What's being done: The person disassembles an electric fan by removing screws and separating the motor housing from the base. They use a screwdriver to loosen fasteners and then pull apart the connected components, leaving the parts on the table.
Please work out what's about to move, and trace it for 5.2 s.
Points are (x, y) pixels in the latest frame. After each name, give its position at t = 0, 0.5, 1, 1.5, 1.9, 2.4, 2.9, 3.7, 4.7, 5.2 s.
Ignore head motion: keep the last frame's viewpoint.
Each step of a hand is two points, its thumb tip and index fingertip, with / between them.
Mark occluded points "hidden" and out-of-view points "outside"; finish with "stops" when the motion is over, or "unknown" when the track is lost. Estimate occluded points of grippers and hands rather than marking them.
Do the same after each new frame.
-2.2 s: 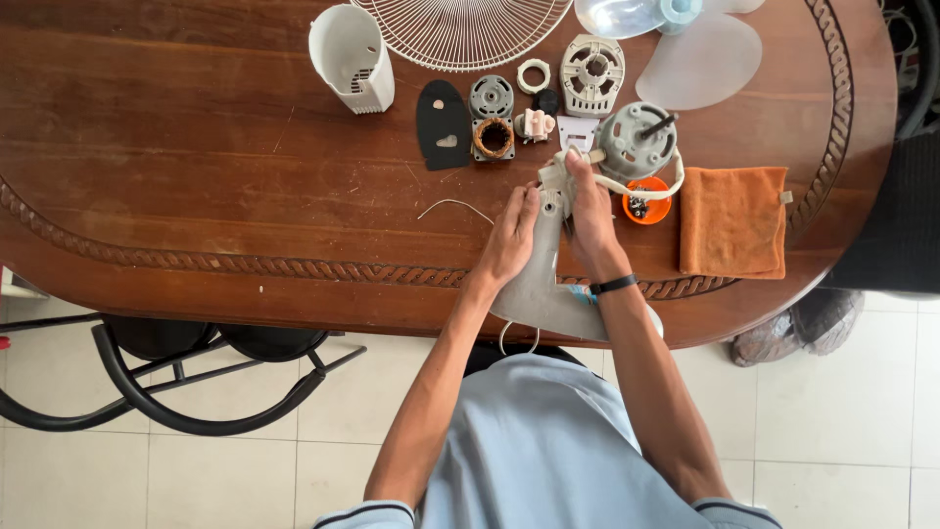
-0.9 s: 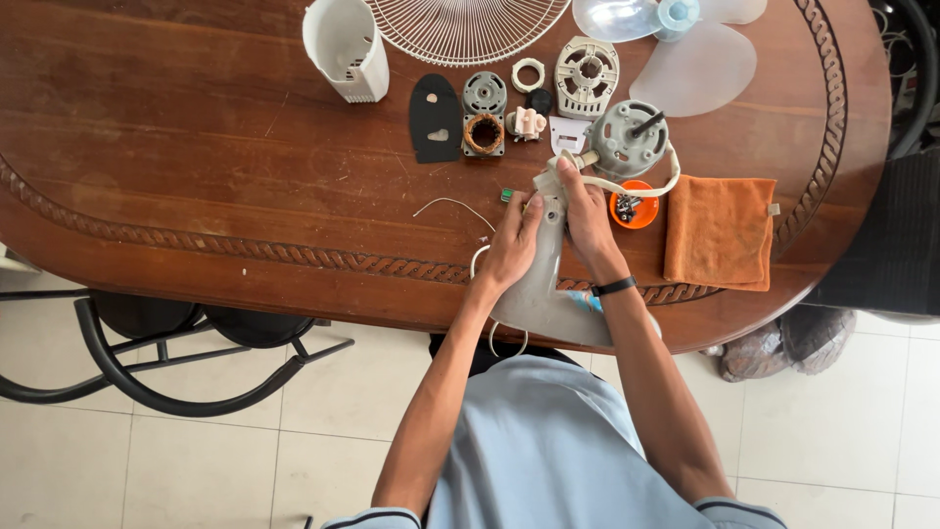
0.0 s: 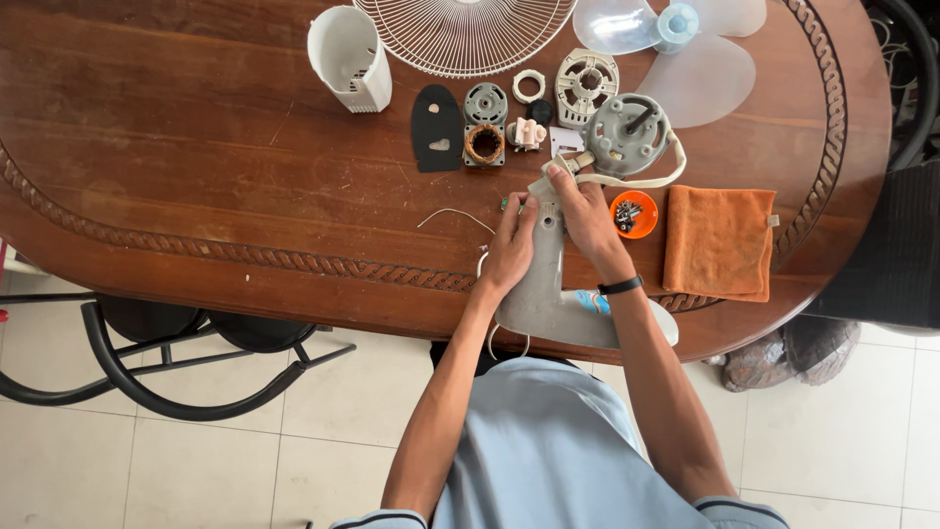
white fan stand with attached motor: (545, 256) (533, 258) (533, 249) (534, 251) (527, 251) (513, 246) (525, 245) (545, 270) (557, 273) (553, 273)
left hand: (530, 200)/(540, 205) (501, 185)/(543, 215) (513, 177)/(541, 204) (516, 180)/(545, 201) (512, 183)/(540, 188) (497, 173)/(524, 195) (508, 177)/(536, 195) (516, 218)/(537, 226) (525, 218)/(548, 231) (521, 216)/(546, 232)
right hand: (555, 169)/(546, 185) (536, 175)/(533, 179) (536, 164)/(530, 195) (539, 170)/(537, 205) (541, 169)/(531, 198) (626, 220)/(621, 206) (669, 250)/(670, 245) (628, 227)/(634, 224) (626, 231)/(625, 226) (658, 210)/(650, 201)

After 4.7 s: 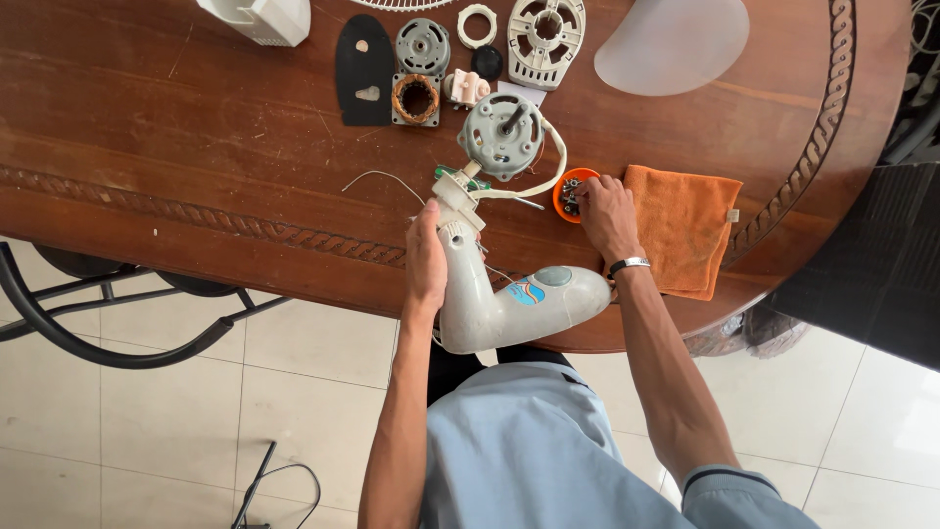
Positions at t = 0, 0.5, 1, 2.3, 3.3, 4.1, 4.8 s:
white fan stand with attached motor: (464, 270) (456, 273) (481, 276) (457, 274) (467, 286) (480, 284) (483, 289)
silver bolt: hidden (583, 204) (508, 250) (581, 204) hidden (512, 273) (489, 258)
left hand: (428, 203)/(462, 215) (420, 203)/(456, 220) (449, 204)/(485, 212) (416, 210)/(452, 216) (436, 216)/(470, 225) (459, 213)/(492, 227) (471, 213)/(491, 238)
right hand: (581, 199)/(580, 193) (610, 189)/(604, 175) (519, 269)/(524, 255) (594, 211)/(600, 206) (580, 207)/(585, 203) (530, 295)/(532, 280) (508, 266)/(506, 262)

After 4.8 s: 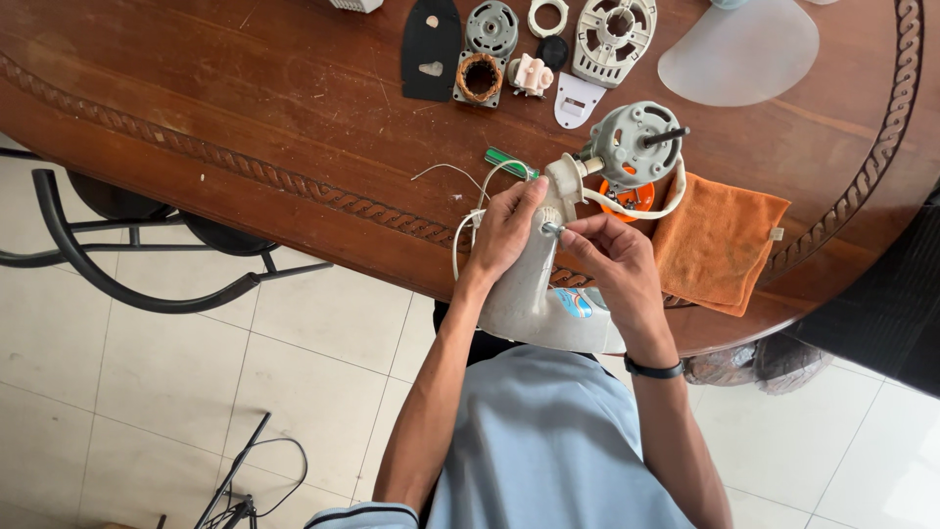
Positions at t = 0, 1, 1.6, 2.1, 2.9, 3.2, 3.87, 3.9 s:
white fan stand with attached motor: (536, 260) (532, 258) (479, 258) (435, 248) (410, 235) (420, 242) stops
green-handled screwdriver: (513, 165) (513, 165) (513, 165) (513, 167) (560, 207) (563, 219) (424, 216) (424, 217)
silver bolt: (551, 228) (543, 227) (480, 227) (430, 217) (411, 209) (426, 216) stops
left hand: (538, 182)/(548, 212) (530, 183)/(540, 209) (459, 189)/(481, 214) (406, 184)/(435, 208) (393, 175)/(421, 191) (412, 177)/(431, 204) (419, 181)/(437, 209) (421, 181)/(436, 210)
right hand: (570, 237)/(565, 234) (549, 230)/(536, 220) (517, 253)/(508, 244) (538, 187)/(537, 169) (567, 241)/(589, 240) (562, 243)/(576, 236) (439, 235)/(456, 218) (438, 236)/(455, 220)

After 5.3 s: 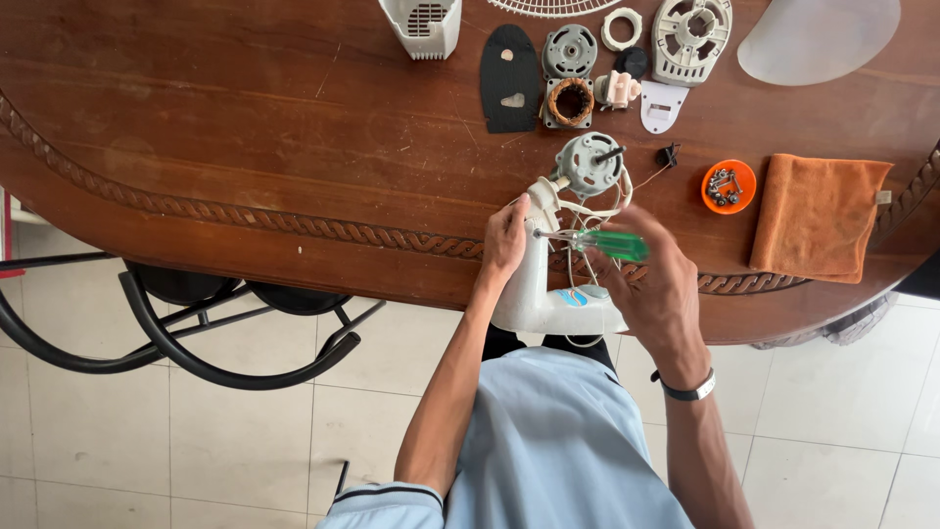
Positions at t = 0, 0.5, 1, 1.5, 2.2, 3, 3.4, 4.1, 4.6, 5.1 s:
white fan stand with attached motor: (533, 262) (530, 258) (530, 257) (529, 259) (530, 259) (542, 253) (563, 234) (590, 225) (593, 226) (598, 229)
green-handled screwdriver: (599, 241) (595, 238) (597, 245) (599, 243) (615, 261) (657, 273) (683, 284) (693, 299) (692, 292) (683, 297)
silver bolt: (538, 232) (536, 230) (534, 228) (536, 234) (536, 230) (552, 221) (573, 212) hidden hidden hidden
left hand: (523, 198)/(541, 207) (522, 193)/(533, 219) (521, 194)/(533, 216) (524, 197)/(538, 218) (525, 196)/(537, 216) (545, 186)/(540, 217) (582, 175)/(564, 191) (620, 179)/(592, 180) (627, 180)/(595, 182) (636, 185)/(598, 192)
right hand: (586, 252)/(623, 212) (595, 252)/(613, 225) (597, 255)/(615, 234) (591, 256)/(614, 230) (634, 261)/(671, 273) (667, 288)/(704, 272) (686, 305)/(728, 290) (687, 320)/(712, 302) (706, 292)/(692, 302) (684, 301)/(686, 308)

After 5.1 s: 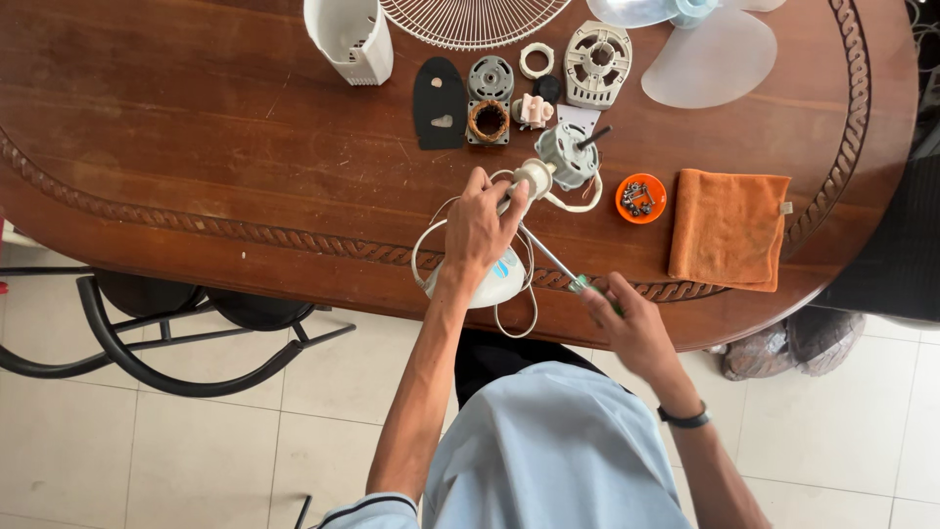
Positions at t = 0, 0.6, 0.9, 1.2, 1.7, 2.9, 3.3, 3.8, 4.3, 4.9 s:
green-handled screwdriver: (583, 287) (585, 286) (584, 290) (597, 282) (590, 290) (609, 282) (606, 280) (617, 268) (620, 257) (614, 258)
left hand: (529, 186)/(511, 200) (530, 189)/(511, 204) (529, 190)/(509, 202) (533, 189)/(513, 191) (536, 198)/(513, 202) (538, 251)/(510, 209) (537, 247)/(509, 203) (536, 248)/(506, 202) stops
right hand: (587, 293)/(594, 302) (590, 292)/(603, 299) (585, 297)/(598, 297) (595, 297)/(612, 286) (582, 304)/(606, 294) (606, 298)/(622, 278) (615, 289)/(609, 295) (627, 262)/(626, 267) (621, 277)/(635, 254) (614, 277)/(628, 252)

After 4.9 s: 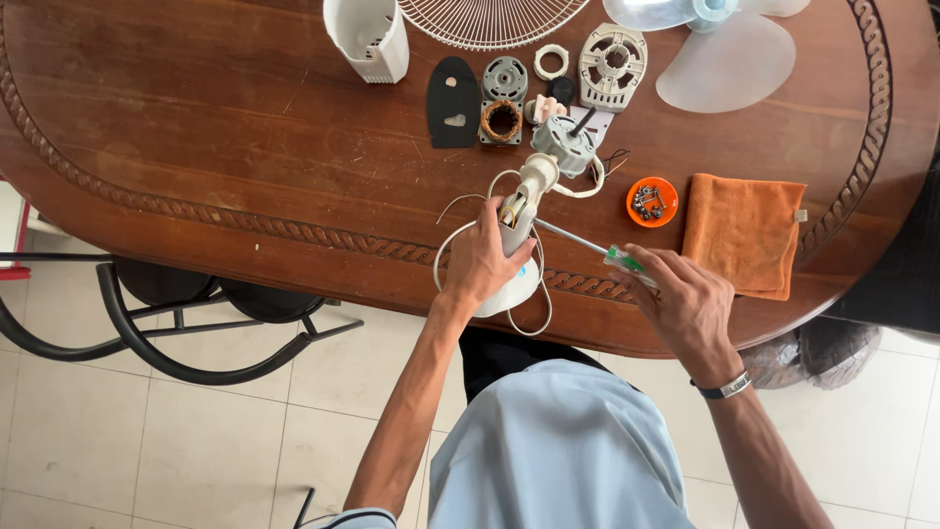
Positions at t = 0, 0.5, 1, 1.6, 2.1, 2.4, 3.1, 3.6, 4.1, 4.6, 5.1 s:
green-handled screwdriver: (617, 257) (617, 266) (613, 275) (607, 275) (596, 285) (585, 297) (583, 305) (568, 314) stops
left hand: (535, 243)/(501, 201) (536, 246)/(505, 200) (536, 246)/(511, 203) (530, 247)/(508, 202) (521, 249)/(502, 203) (517, 251)/(501, 203) (526, 250)/(512, 197) (517, 249)/(508, 198) stops
right hand: (616, 276)/(631, 251) (613, 284)/(636, 266) (611, 291)/(619, 279) (608, 283)/(609, 283) (603, 285)/(598, 299) (578, 310)/(599, 296) (573, 320)/(594, 307) (580, 311)/(572, 329) (579, 308)/(572, 321) (563, 321)/(578, 325) (556, 321)/(579, 315)

